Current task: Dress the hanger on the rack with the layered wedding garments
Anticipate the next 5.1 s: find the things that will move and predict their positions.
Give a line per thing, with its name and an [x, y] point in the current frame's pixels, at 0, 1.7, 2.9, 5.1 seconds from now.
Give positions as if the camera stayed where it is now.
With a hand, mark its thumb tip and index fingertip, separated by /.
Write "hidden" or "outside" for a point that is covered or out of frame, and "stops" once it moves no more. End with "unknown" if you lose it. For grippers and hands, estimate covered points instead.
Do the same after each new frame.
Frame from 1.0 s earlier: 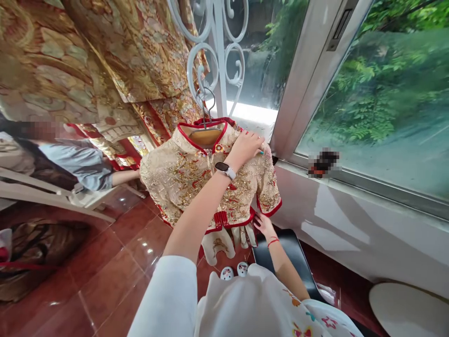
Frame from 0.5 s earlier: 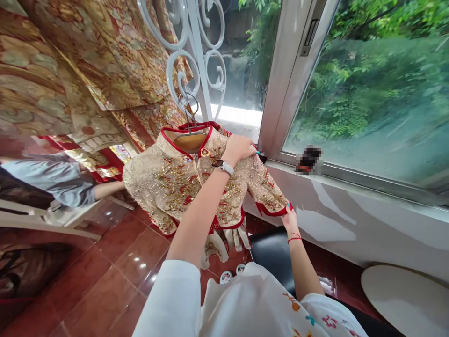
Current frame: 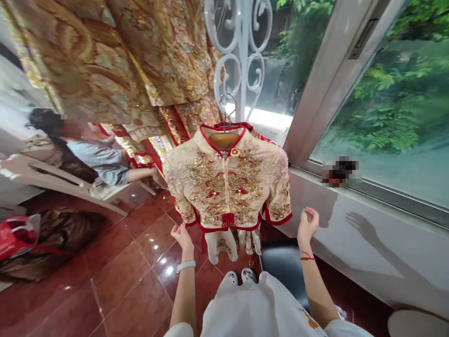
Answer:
left hand: [186, 223]/[181, 222] [211, 243]/[209, 244] [224, 169]/[220, 171] [191, 224]/[174, 217]
right hand: [303, 211]/[305, 208] [257, 258]/[254, 247] [233, 197]/[229, 196] [257, 208]/[274, 197]

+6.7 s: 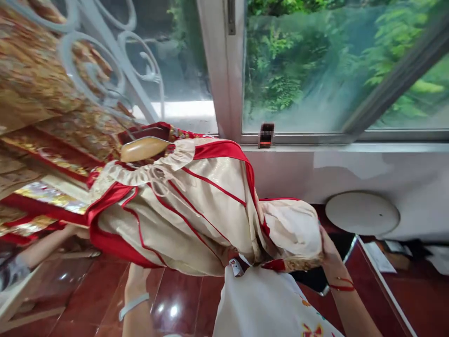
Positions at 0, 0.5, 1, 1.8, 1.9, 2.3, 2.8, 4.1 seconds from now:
cream and gold embroidered jacket: [291, 234] [296, 243] [302, 252] hidden hidden hidden hidden hidden
cream skirt with red trim: [182, 211] [182, 211] [182, 211] [172, 203] [169, 206] [179, 208] stops

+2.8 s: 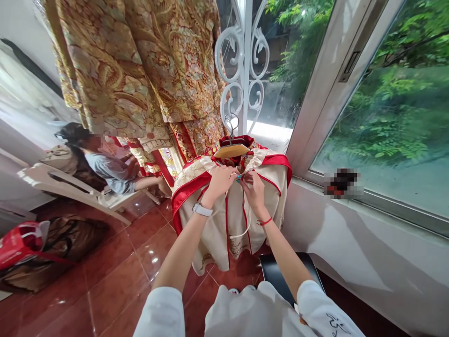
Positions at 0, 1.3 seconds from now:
left hand: [237, 175]/[239, 176] [227, 191]/[230, 196]
right hand: [242, 181]/[243, 179] [243, 207]/[249, 218]

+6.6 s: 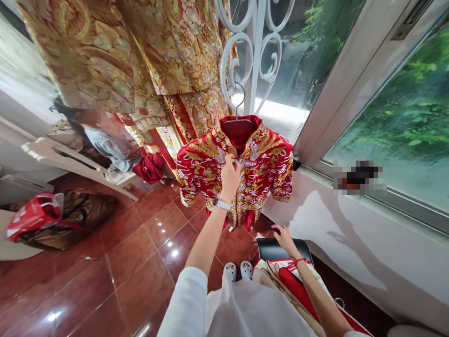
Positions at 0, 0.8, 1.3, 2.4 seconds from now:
red embroidered jacket: [236, 167] [238, 171] [242, 168] [232, 150]
left hand: [236, 162]/[236, 159] [241, 221]/[236, 222] [228, 198]/[207, 193] [159, 150]/[163, 141]

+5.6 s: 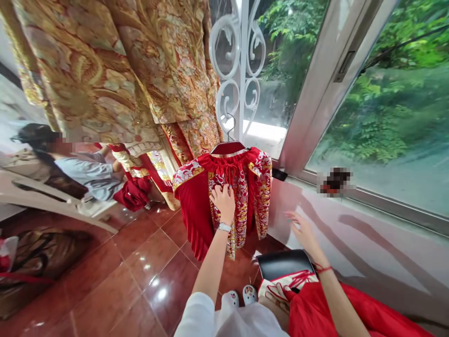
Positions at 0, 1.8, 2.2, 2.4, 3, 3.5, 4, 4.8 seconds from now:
red embroidered skirt: [224, 197] [233, 199] [229, 197] [226, 194] [229, 194] [228, 197] [226, 199] [234, 203]
left hand: [229, 187]/[229, 185] [225, 191]/[227, 188] [228, 192]/[231, 190] [225, 193]/[228, 192] [228, 196]/[231, 197] [231, 194]/[232, 199] [211, 195]/[209, 195] [185, 169]/[195, 164]

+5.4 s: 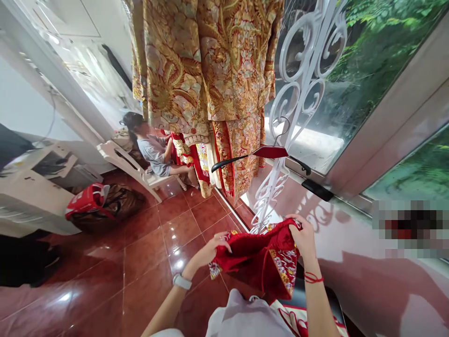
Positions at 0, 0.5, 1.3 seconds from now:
red embroidered skirt: [258, 257] [268, 277] [265, 291]
left hand: [219, 254]/[233, 255] [229, 272]/[233, 263] [206, 253]/[216, 241]
right hand: [292, 226]/[285, 220] [296, 254]/[288, 246] [317, 287]/[311, 276]

